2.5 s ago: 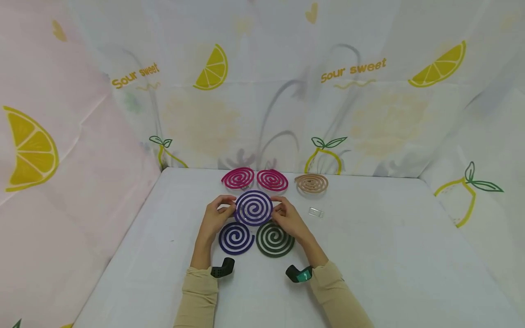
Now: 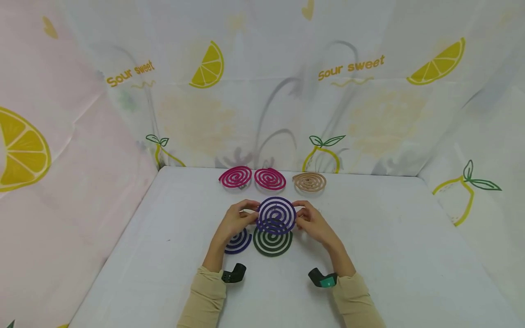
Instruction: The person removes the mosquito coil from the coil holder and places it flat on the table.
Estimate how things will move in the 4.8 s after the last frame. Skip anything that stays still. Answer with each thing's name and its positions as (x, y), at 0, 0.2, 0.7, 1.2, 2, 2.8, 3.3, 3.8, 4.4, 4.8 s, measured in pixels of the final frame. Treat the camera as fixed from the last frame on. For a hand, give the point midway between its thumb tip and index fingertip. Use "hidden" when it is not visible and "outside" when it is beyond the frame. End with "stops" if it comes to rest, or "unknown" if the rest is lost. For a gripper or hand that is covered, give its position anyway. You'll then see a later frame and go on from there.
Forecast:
purple mosquito coil: (276, 215) (277, 215) (280, 216) (282, 218) (288, 219) (293, 222) (297, 223) (302, 226) (305, 227) (307, 229)
left hand: (254, 210) (256, 210) (258, 213) (260, 215) (265, 220) (272, 222) (276, 224) (280, 227) (284, 229) (287, 231)
right hand: (290, 213) (291, 213) (292, 211) (294, 212) (300, 213) (306, 216) (309, 217) (312, 220) (317, 222) (319, 222)

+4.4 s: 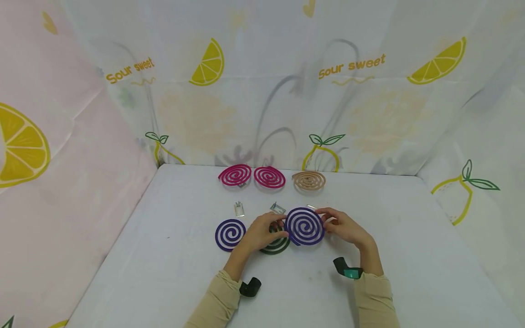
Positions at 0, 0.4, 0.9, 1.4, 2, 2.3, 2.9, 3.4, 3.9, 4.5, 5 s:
purple mosquito coil: (304, 226) (306, 227) (308, 230) (310, 231) (309, 231) (308, 232) (308, 232) (311, 232) stops
left hand: (284, 227) (286, 229) (287, 232) (289, 233) (289, 233) (288, 233) (288, 233) (292, 232) (292, 235) (291, 227) (290, 211)
right hand: (316, 220) (319, 221) (319, 222) (321, 224) (320, 224) (318, 224) (318, 224) (321, 223) (321, 222) (323, 220) (329, 206)

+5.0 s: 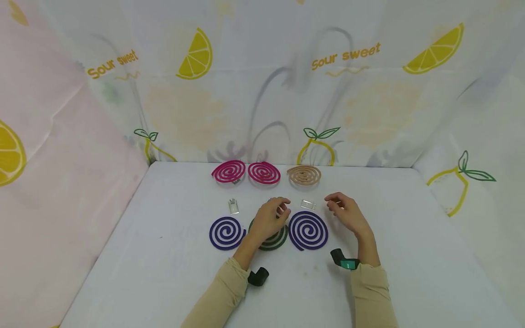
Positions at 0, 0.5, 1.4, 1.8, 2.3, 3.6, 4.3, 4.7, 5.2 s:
left hand: (285, 208) (284, 192) (285, 177) (286, 175) (288, 178) (288, 177) (287, 176) (284, 173) (282, 177)
right hand: (324, 202) (325, 191) (322, 173) (317, 173) (316, 174) (317, 174) (316, 173) (315, 174) (314, 177)

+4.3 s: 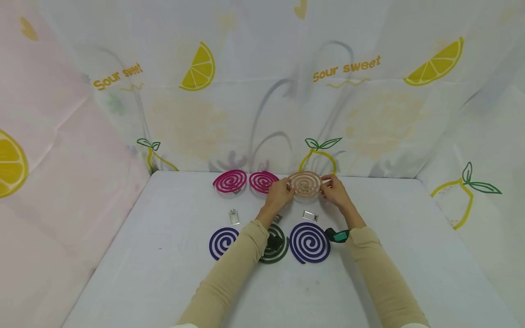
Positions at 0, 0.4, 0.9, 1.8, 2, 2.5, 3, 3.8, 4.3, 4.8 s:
tan mosquito coil: (304, 184) (303, 184) (302, 188) (303, 197) (302, 200) (302, 207) (304, 215) (310, 216) (319, 219) (327, 222)
left hand: (288, 185) (285, 182) (283, 186) (283, 195) (282, 197) (279, 203) (282, 212) (288, 215) (297, 219) (306, 221)
right hand: (317, 182) (317, 184) (316, 187) (316, 196) (316, 198) (315, 203) (318, 210) (325, 211) (332, 212) (341, 213)

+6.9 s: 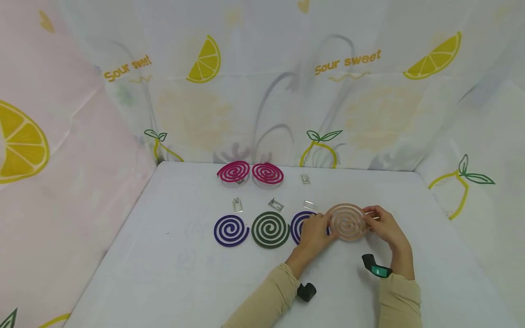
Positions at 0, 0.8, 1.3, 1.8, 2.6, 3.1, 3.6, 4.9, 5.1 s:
left hand: (332, 227) (333, 227) (332, 228) (332, 228) (333, 231) (332, 227) (319, 206) (265, 176) (260, 176)
right hand: (360, 215) (360, 221) (359, 220) (358, 221) (357, 221) (358, 217) (358, 207) (319, 187) (313, 185)

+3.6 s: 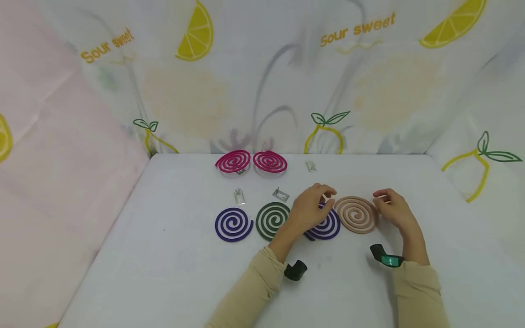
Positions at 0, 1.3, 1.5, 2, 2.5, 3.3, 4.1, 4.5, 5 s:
left hand: (330, 196) (268, 165) (263, 166) (258, 170) (257, 170) (265, 172) (255, 167) (253, 166) (252, 162)
right hand: (371, 196) (328, 175) (321, 173) (305, 172) (292, 173) (285, 166) stops

